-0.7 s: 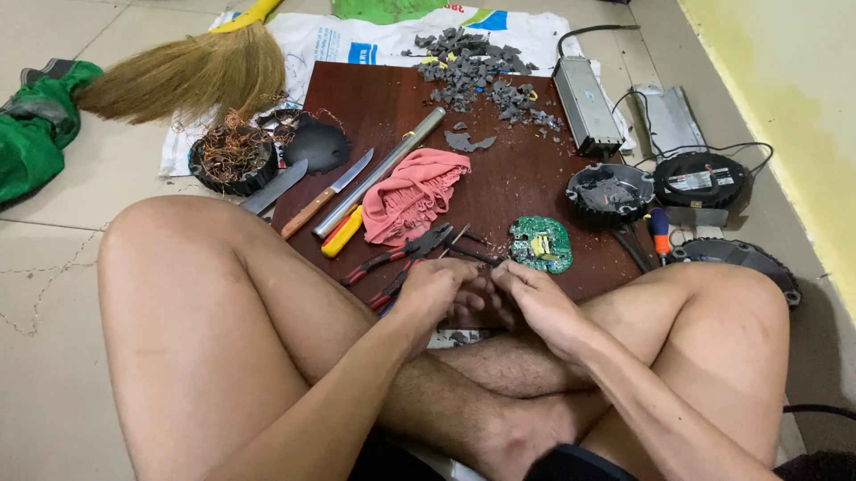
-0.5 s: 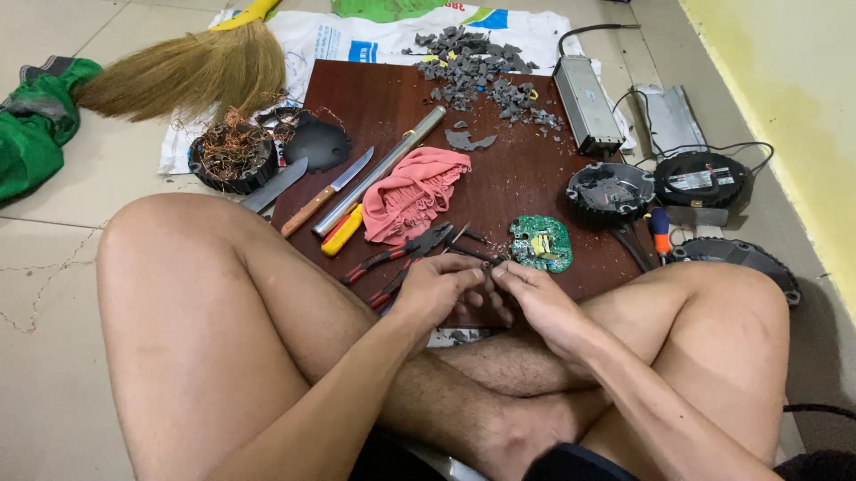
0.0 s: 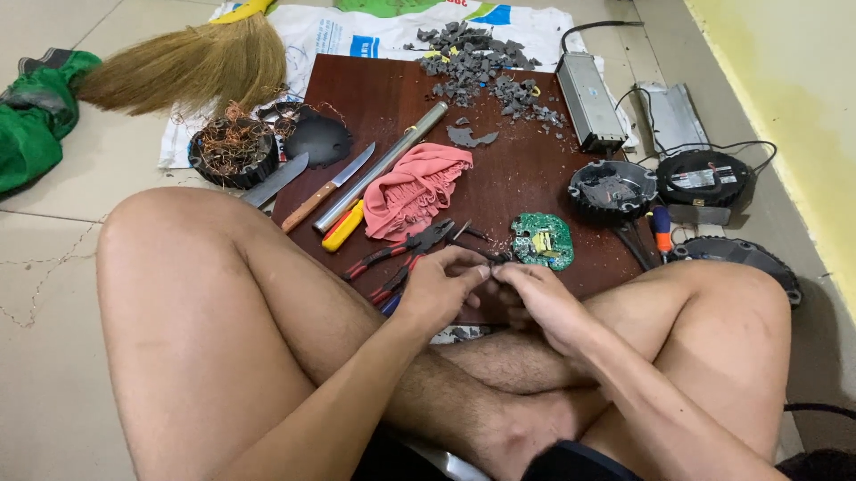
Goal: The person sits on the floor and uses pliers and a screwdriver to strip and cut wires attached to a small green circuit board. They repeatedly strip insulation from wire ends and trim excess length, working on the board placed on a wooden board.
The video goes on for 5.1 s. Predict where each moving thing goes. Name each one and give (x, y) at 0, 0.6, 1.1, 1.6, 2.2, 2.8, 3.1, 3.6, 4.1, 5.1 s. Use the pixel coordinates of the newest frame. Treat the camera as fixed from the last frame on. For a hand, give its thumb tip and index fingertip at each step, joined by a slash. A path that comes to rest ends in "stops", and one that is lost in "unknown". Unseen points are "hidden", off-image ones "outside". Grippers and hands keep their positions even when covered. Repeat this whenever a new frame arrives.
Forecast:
small copper wire coil: (491, 269) (486, 272) (488, 270) (486, 272) (484, 277) (483, 279) (485, 278) (481, 280) (482, 279) (510, 253)
left hand: (482, 277)/(482, 264) (481, 279)/(480, 271) (478, 277)/(483, 267) (481, 277)/(487, 270) (476, 280)/(481, 280) (478, 278)/(479, 280) (480, 276)/(480, 275) (479, 275)/(482, 281) (480, 274)/(484, 276) (415, 260)/(394, 243)
right hand: (493, 271)/(492, 288) (489, 272)/(483, 276) (495, 266)/(487, 272) (492, 276)/(486, 275) (494, 284)/(481, 283) (492, 282)/(485, 279) (492, 279)/(486, 273) (486, 284)/(485, 271) (488, 282)/(489, 276) (517, 249)/(510, 249)

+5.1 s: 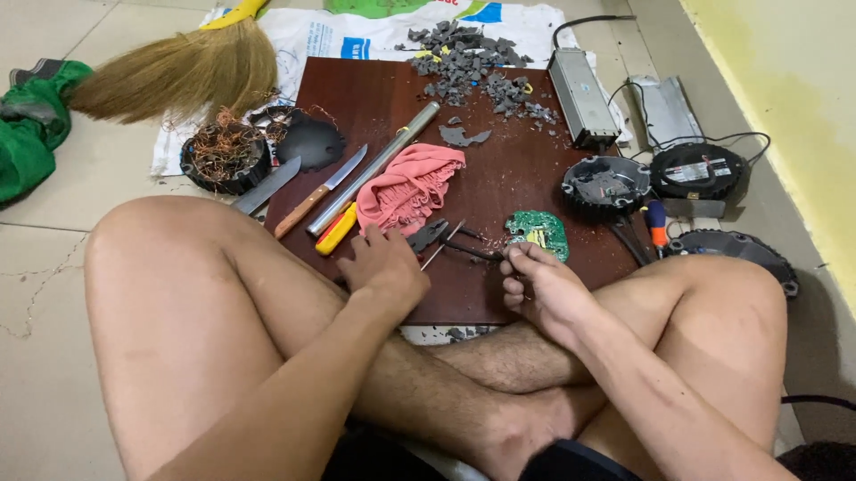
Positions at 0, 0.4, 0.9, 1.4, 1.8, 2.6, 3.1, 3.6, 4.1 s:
red and black pliers: (412, 244) (411, 249) (410, 239) (443, 239) (455, 253) (460, 255) (463, 260) (460, 265) (466, 209)
small copper wire coil: (507, 254) (512, 251) (521, 246) (516, 251) (511, 258) (496, 269) (494, 270) (489, 273) hidden
left hand: (413, 262)/(391, 245) (398, 279)/(379, 260) (425, 244)/(394, 264) (411, 262)/(421, 233) (420, 272)/(435, 245) (422, 268)/(432, 245) (427, 282)/(434, 262) (432, 286)/(433, 274) (480, 246)/(460, 242)
right hand: (513, 249)/(507, 249) (521, 245)/(515, 246) (529, 244)/(524, 246) (524, 248)/(518, 246) (522, 255)/(512, 254) (499, 266)/(502, 269) (498, 265)/(497, 270) (493, 268)/(493, 275) (460, 306)/(452, 288)

